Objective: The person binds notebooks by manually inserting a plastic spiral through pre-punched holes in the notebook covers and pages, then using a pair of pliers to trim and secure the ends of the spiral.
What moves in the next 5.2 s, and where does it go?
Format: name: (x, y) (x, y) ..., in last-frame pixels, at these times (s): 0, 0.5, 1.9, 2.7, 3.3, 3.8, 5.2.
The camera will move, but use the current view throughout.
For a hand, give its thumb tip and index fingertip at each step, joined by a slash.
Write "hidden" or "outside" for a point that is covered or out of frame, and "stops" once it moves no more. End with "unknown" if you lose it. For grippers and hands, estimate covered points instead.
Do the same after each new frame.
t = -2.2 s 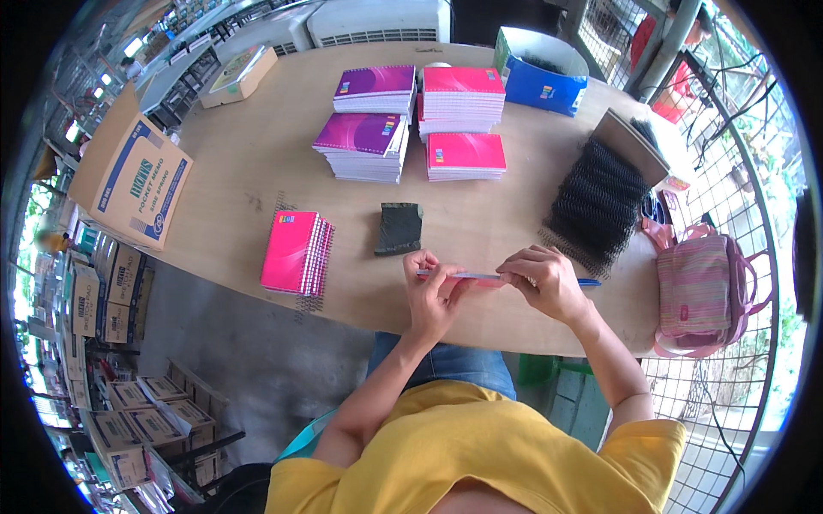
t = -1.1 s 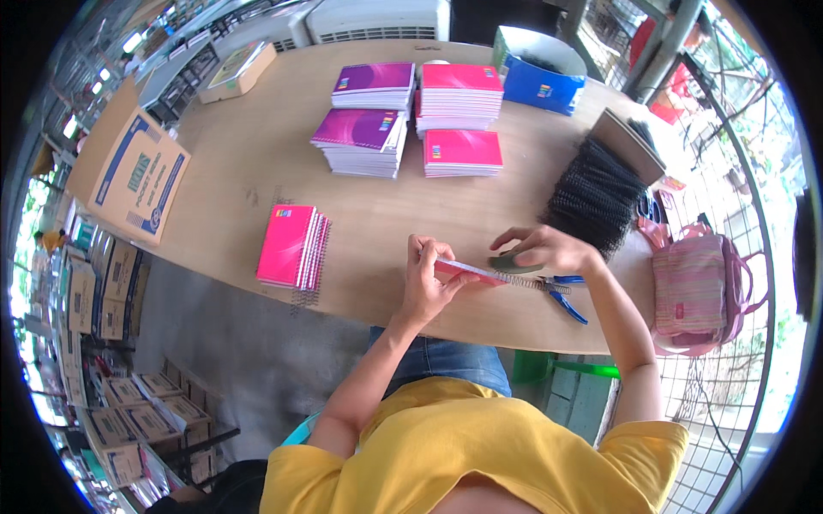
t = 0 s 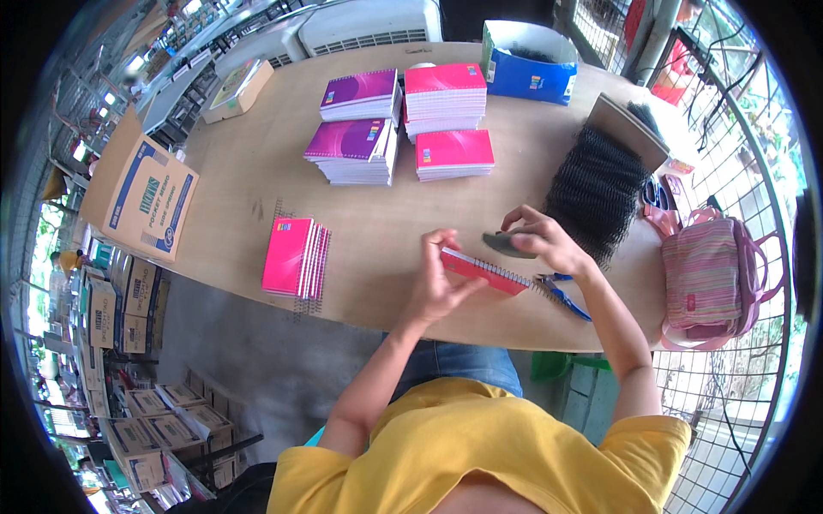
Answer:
pink notebook: (484, 272) (491, 281) (477, 294) (426, 246) (291, 253) (284, 255) (284, 255)
pink notebook: (454, 148) (454, 148) (454, 148) (454, 148) (454, 148) (454, 148) (478, 284)
dark green rubber pad: (509, 244) (510, 243) (494, 258) stops
blue-handled pliers: (561, 292) (561, 292) (499, 235) (524, 244) (559, 291) (564, 300) (564, 300)
black spiral coil: (504, 274) (504, 278) (488, 276) (414, 219) (271, 245) stops
left hand: (484, 269)/(460, 241) (457, 258)/(447, 240) (454, 270)/(425, 224) (384, 250)/(360, 221) (269, 278)/(256, 263) (450, 282)/(446, 261) (481, 287)/(468, 275)
right hand: (513, 244)/(510, 245) (519, 233)/(498, 238) (500, 258)/(483, 243) (532, 246)/(529, 218) (566, 298)/(574, 274) (494, 140)/(503, 148) (577, 248)/(569, 237)

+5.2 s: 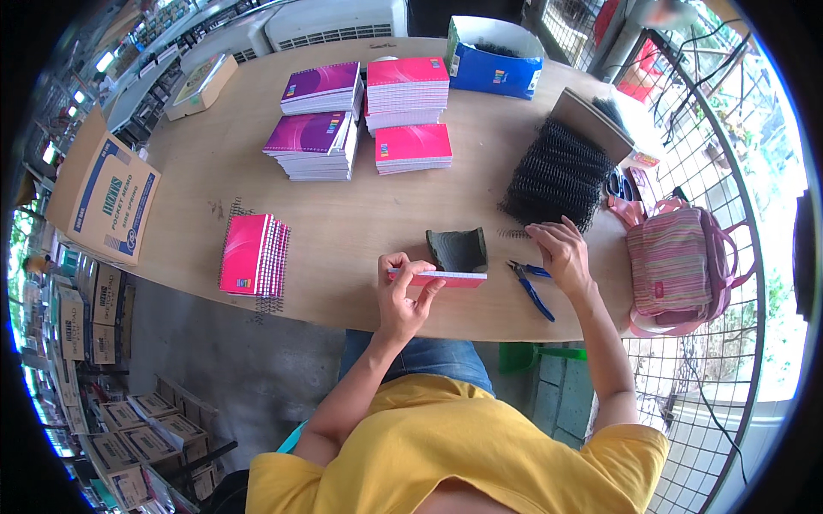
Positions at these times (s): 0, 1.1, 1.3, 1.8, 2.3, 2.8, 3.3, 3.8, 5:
dark green rubber pad: (457, 249) (457, 249) (457, 249) (457, 249) (478, 242) (470, 255) (496, 259) (474, 262) (449, 241)
black spiral coil: (521, 234) (504, 271) (501, 271) (497, 281) (497, 267) (493, 282) (505, 283) (483, 281) (465, 271)
left hand: (443, 279)/(429, 268) (445, 275)/(429, 268) (445, 275)/(429, 269) (446, 280)/(430, 269) (438, 278)/(404, 260) (440, 275)/(409, 253) (452, 276)/(407, 254) (455, 278)/(413, 251) (412, 255)/(398, 235)
right hand: (540, 238)/(532, 228) (495, 278)/(488, 257) (487, 280)/(483, 255) (473, 285)/(478, 262) (502, 256)/(463, 234) (489, 263)/(474, 256) (509, 267)/(478, 261) (488, 268)/(469, 260) (469, 243)/(451, 243)

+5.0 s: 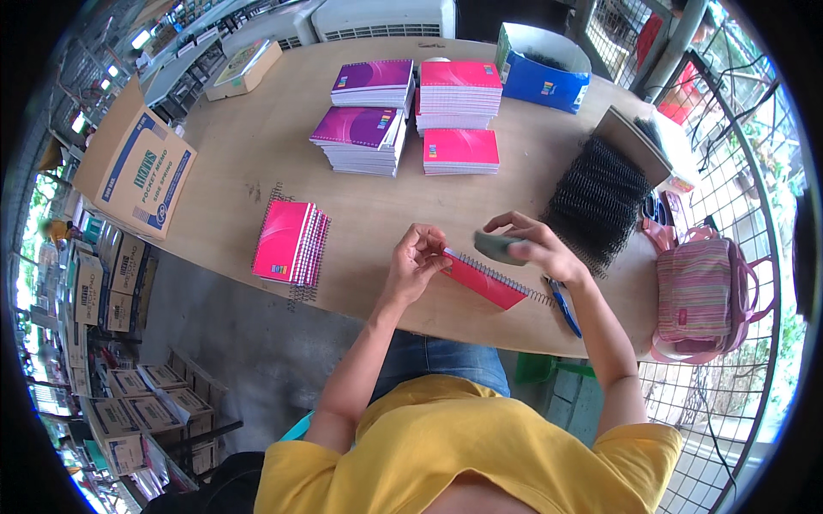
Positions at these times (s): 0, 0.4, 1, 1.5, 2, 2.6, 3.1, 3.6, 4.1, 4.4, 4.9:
pink notebook: (484, 280) (481, 280) (472, 282) (481, 295) (483, 294) (473, 299) (454, 302) (452, 304) (450, 304) (432, 301) (430, 299)
dark green rubber pad: (499, 247) (481, 244) (480, 244) (480, 244) (480, 244) (481, 249) (512, 232) (529, 212) (537, 171) (528, 177) (528, 177)
blue-handled pliers: (561, 302) (561, 302) (558, 291) (506, 259) (486, 253) (509, 242) (534, 231) (562, 224) (585, 196) (464, 243) (383, 268)
black spiral coil: (502, 278) (496, 274) (491, 266) (495, 268) (479, 263) (491, 281) (472, 283) (471, 284) (465, 281) (451, 280) (449, 276)
left hand: (451, 256)/(440, 235) (450, 257)/(437, 228) (441, 258)/(427, 216) (467, 267)/(448, 224) (468, 269)/(441, 222) (454, 266)/(428, 219) (429, 268)/(433, 254) (431, 271)/(431, 257) (429, 271)/(424, 251) (410, 270)/(401, 246) (410, 267)/(400, 237)
right hand: (511, 250)/(492, 248) (497, 247)/(481, 242) (558, 308)/(571, 277) (497, 284)/(504, 240) (480, 268)/(481, 234) (515, 254)/(505, 230) (547, 258)/(549, 230) (545, 246)/(547, 237) (621, 177)/(617, 174) (500, 221)/(497, 216) (461, 254)/(443, 218)

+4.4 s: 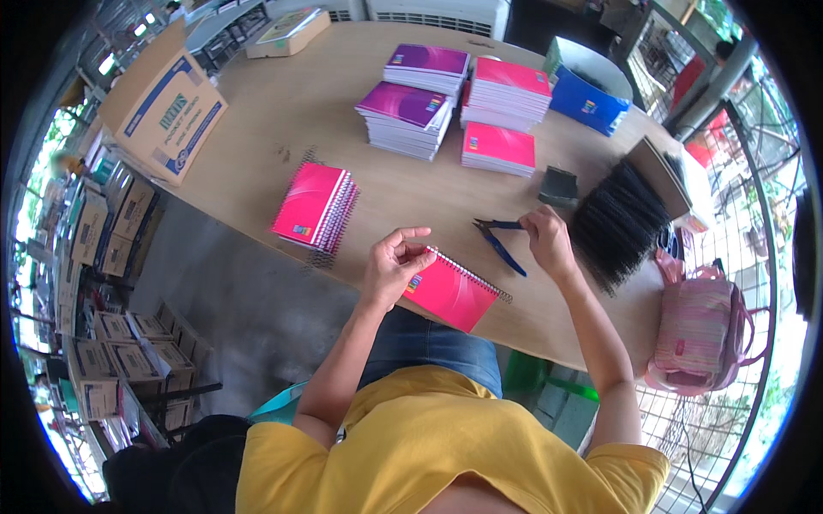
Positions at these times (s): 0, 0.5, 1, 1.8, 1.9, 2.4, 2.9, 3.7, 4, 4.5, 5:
pink notebook: (450, 290) (449, 288) (452, 288) (316, 213) (316, 213) (312, 197) stops
pink notebook: (499, 144) (499, 144) (499, 144) (499, 144) (499, 144) (506, 147) (504, 245) (501, 260) (502, 260) (503, 261) (490, 261)
blue-handled pliers: (499, 236) (476, 232) (468, 241) (571, 309) (577, 308) stops
black spiral coil: (471, 274) (470, 270) (477, 274) (337, 221) (337, 221) (331, 214) stops
black spiral coil: hidden hidden hidden hidden hidden hidden hidden (561, 266) (560, 273) (550, 271) (550, 280)
left hand: (434, 256)/(429, 231) (436, 252)/(430, 222) (442, 249)/(432, 217) (352, 169)/(351, 173) (350, 170)/(352, 171) (483, 212)/(480, 186) (488, 242)/(480, 216) (503, 259)/(490, 243) (505, 259)/(489, 243) (505, 259)/(491, 244) (496, 263)/(482, 246)
right hand: (526, 225)/(523, 220) (491, 247)/(482, 210) (487, 250)/(476, 225) (570, 320)/(580, 295) (576, 318)/(589, 293) (531, 147)/(544, 156) (531, 261)/(537, 263) (558, 270)/(555, 260) (549, 277)/(549, 265) (540, 276)/(544, 264) (556, 228)/(556, 183)

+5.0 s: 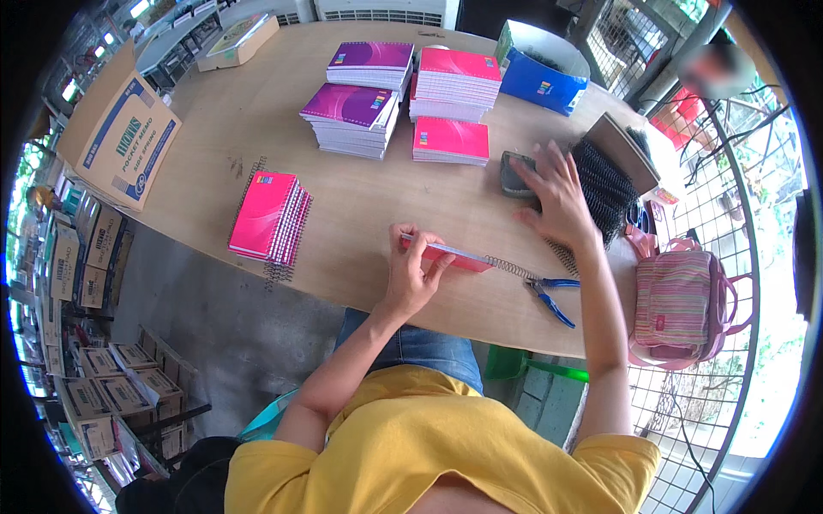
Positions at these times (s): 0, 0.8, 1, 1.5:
dark green rubber pad: (516, 173) (501, 259) (496, 247) (499, 235)
black spiral coil: (517, 270) (506, 281) (509, 282) (491, 268)
left hand: (459, 258)/(442, 242) (466, 265)/(438, 234) (470, 268)/(441, 236) (447, 249)/(429, 230)
right hand: (520, 216)/(516, 169) (507, 251)/(492, 251) (501, 248)/(493, 246) (505, 229)/(490, 233)

